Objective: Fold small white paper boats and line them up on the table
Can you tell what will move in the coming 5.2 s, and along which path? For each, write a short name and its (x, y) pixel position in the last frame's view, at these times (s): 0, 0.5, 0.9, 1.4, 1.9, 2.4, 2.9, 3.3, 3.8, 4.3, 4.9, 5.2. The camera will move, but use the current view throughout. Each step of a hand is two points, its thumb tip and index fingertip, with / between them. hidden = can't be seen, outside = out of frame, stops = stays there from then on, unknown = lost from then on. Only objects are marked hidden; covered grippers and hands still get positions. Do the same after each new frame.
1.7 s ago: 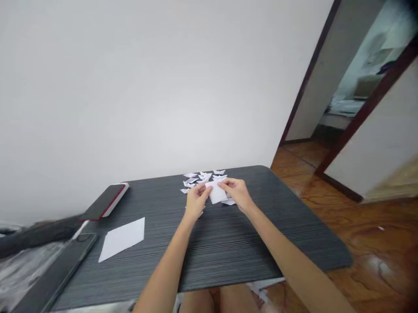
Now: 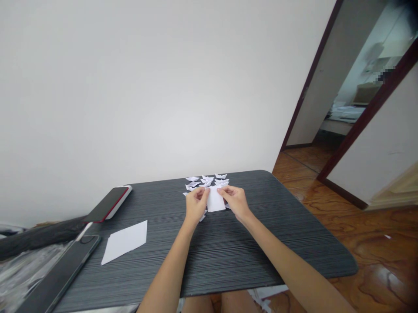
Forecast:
small folded white paper: (216, 198) (223, 193) (223, 191) (217, 192) (218, 195) (221, 194) (221, 195) (222, 196) (221, 198) (217, 200) (215, 204) (206, 195)
left hand: (210, 189)/(210, 195) (222, 197)/(219, 205) (212, 191)/(213, 196) (211, 190)/(213, 186) (212, 193)/(214, 190) (218, 195)/(216, 193) (216, 194)/(216, 195) (216, 194)/(216, 194) (215, 195)/(216, 199) (212, 192)/(210, 200) (213, 191)/(209, 202) (200, 184)/(200, 194)
right hand: (219, 189)/(218, 194) (226, 184)/(224, 187) (227, 182)/(226, 185) (221, 190)/(215, 188) (223, 191)/(218, 191) (220, 189)/(220, 186) (219, 190)/(219, 187) (220, 190)/(219, 187) (220, 190)/(219, 190) (216, 196)/(215, 200) (214, 198)/(218, 206) (217, 191)/(214, 196)

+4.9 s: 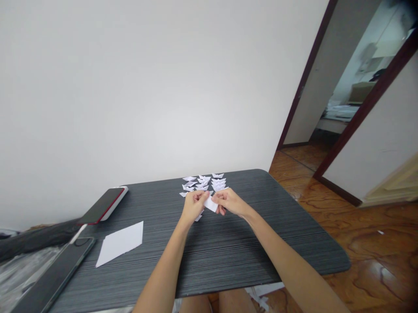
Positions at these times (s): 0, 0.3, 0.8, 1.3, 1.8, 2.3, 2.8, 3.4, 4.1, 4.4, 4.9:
small folded white paper: (211, 203) (202, 194) (209, 203) (209, 201) (208, 199) (215, 196) (214, 197) (215, 192) stops
left hand: (209, 191)/(206, 202) (196, 184)/(196, 194) (212, 193)/(211, 204) (207, 190)/(206, 202) (190, 183)/(198, 188) (208, 194)/(211, 185) (209, 195)/(210, 191) (210, 195)/(210, 192) (212, 193)/(214, 197) (212, 197)/(215, 197) (213, 196)/(214, 201)
right hand: (210, 198)/(215, 206) (213, 191)/(210, 195) (211, 196)/(212, 205) (210, 194)/(212, 204) (215, 193)/(217, 201) (216, 189)/(221, 199) (215, 190)/(217, 198) (216, 191)/(215, 192) (214, 191)/(216, 192) (216, 191)/(219, 193) (215, 192)/(219, 194)

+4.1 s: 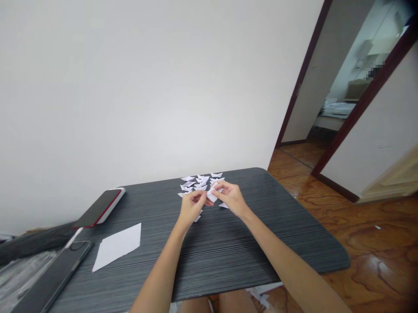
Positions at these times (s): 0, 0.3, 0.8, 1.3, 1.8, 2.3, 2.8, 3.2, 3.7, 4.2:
left hand: (210, 193)/(212, 198) (210, 198)/(213, 198) (211, 197)/(212, 201) (211, 197)/(212, 206) (211, 194)/(210, 204) (208, 195)/(214, 199) stops
right hand: (213, 192)/(214, 192) (214, 191)/(217, 193) (213, 192)/(218, 195) (213, 194)/(217, 182) (214, 194)/(214, 179) (216, 193)/(214, 181) (214, 189)/(211, 192) (213, 194)/(209, 192) (214, 197)/(209, 196) (215, 199)/(210, 199)

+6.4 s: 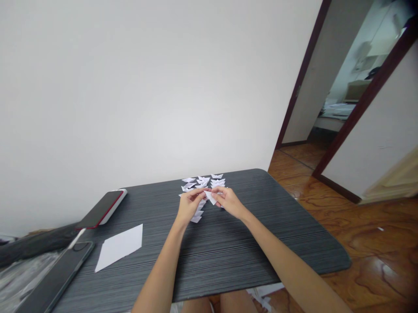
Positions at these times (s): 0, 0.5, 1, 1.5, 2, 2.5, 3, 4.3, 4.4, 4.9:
small folded white paper: (210, 197) (210, 196) (209, 196) (210, 200) (220, 240) (220, 241) (218, 241) (209, 202) (209, 200) (208, 205)
left hand: (206, 193)/(209, 190) (207, 194)/(210, 191) (207, 195)/(208, 193) (209, 196)/(206, 197) (213, 230)/(217, 233) (218, 251)/(221, 242) (218, 249)/(220, 244) (207, 201)/(206, 199) (207, 200)/(206, 197) (209, 204)/(204, 194)
right hand: (210, 194)/(210, 196) (209, 195)/(206, 194) (209, 195)/(208, 193) (210, 196)/(212, 197) (218, 232)/(217, 233) (222, 249)/(216, 244) (221, 244)/(218, 246) (212, 200)/(219, 200) (210, 198)/(218, 197) (211, 203)/(214, 196)

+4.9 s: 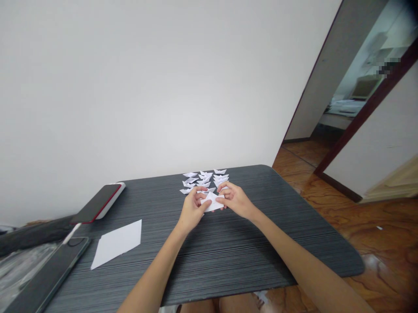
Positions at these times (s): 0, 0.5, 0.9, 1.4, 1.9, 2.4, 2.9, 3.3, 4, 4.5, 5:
small folded white paper: (212, 202) (212, 207) (215, 201) (213, 200) (216, 205) (214, 202) (214, 205) (216, 211) (217, 213) (218, 209) (214, 204)
left hand: (214, 201)/(208, 190) (217, 206)/(213, 190) (204, 204)/(209, 190) (208, 203)/(211, 209) (207, 206)/(210, 203) (210, 205)/(212, 200) (213, 205)/(216, 207) (215, 208)/(216, 213) (216, 209)/(214, 218) (212, 207)/(217, 200) (210, 204)/(212, 201)
right hand: (216, 200)/(219, 192) (215, 203)/(215, 198) (221, 196)/(220, 198) (219, 202)/(216, 199) (224, 201)/(219, 202) (219, 202)/(217, 199) (218, 204)/(213, 205) (215, 205)/(214, 207) (216, 204)/(218, 210) (220, 202)/(219, 204) (226, 196)/(218, 194)

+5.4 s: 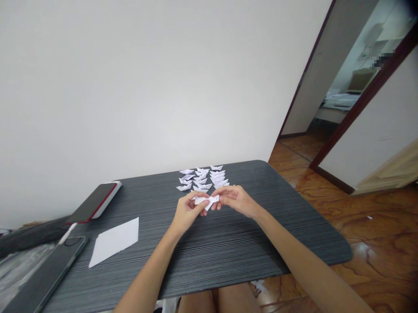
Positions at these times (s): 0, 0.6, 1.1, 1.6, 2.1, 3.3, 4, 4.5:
small folded white paper: (208, 202) (209, 198) (211, 196) (210, 197) (210, 198) (207, 195) (209, 193) (211, 196)
left hand: (209, 202)/(209, 198) (198, 194)/(210, 195) (205, 198)/(206, 197) (205, 197)/(206, 197) (205, 198)/(206, 197) (202, 196)/(201, 193) (204, 198)/(202, 192) (206, 200)/(208, 197)
right hand: (219, 199)/(211, 197) (218, 194)/(214, 193) (218, 192)/(220, 189) (217, 194)/(217, 191) (218, 196)/(217, 195) (217, 199)/(216, 197) (218, 193)/(216, 190) (223, 196)/(221, 193)

